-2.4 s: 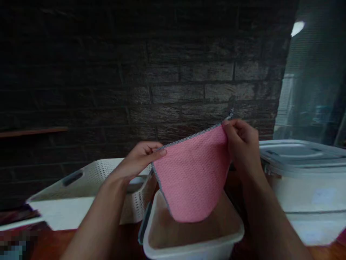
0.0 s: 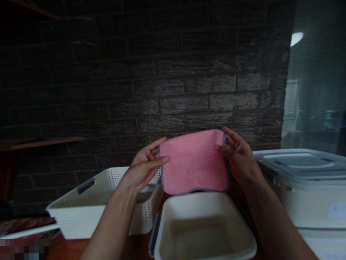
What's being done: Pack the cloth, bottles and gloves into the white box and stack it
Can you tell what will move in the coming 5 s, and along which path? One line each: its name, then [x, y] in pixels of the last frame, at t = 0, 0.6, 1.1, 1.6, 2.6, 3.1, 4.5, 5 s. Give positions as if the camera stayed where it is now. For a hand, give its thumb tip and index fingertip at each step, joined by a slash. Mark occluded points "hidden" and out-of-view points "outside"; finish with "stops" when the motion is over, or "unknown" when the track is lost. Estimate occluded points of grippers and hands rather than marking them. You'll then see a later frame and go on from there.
pink cloth with grey trim: [195, 162] [194, 195] [197, 207] [194, 205] [203, 223] [205, 225] [207, 157] [200, 155]
left hand: [170, 158]/[166, 138] [165, 164]/[165, 164] [164, 193]/[166, 184] [159, 175]/[157, 183] [199, 192]/[199, 197] [205, 200]/[187, 207] [192, 110]/[186, 120] [180, 118]/[175, 127]
right hand: [216, 145]/[222, 127] [222, 169]/[215, 160] [224, 191]/[217, 177] [233, 196]/[240, 203] [212, 199]/[211, 171] [208, 194]/[204, 200] [222, 195]/[213, 191] unknown

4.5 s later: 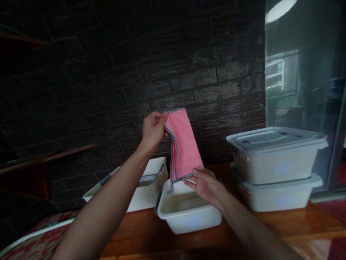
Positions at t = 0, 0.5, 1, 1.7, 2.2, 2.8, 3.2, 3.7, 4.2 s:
pink cloth with grey trim: [184, 146] [182, 145] [182, 159] [193, 192] [198, 190] [197, 182] [197, 188] [197, 200] [198, 202]
left hand: [168, 113]/[165, 121] [162, 120]/[159, 127] [159, 147]/[156, 156] [171, 194]/[165, 204] [180, 182]/[179, 176] [173, 180]/[173, 179] [178, 179]/[180, 181] [179, 203]/[183, 206] [183, 199]/[184, 207]

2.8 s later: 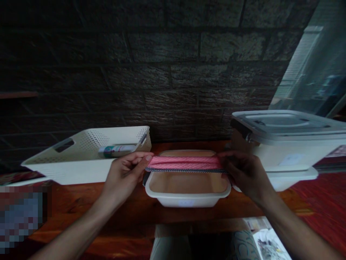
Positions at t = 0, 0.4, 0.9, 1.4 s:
pink cloth with grey trim: [185, 163] [186, 170] [183, 182] [182, 183]
left hand: [154, 157]/[154, 155] [162, 157]/[164, 159] [160, 183]/[164, 186] [165, 179]/[166, 187]
right hand: [219, 159]/[216, 157] [213, 158]/[208, 159] [211, 172]/[205, 178] [200, 173]/[197, 179]

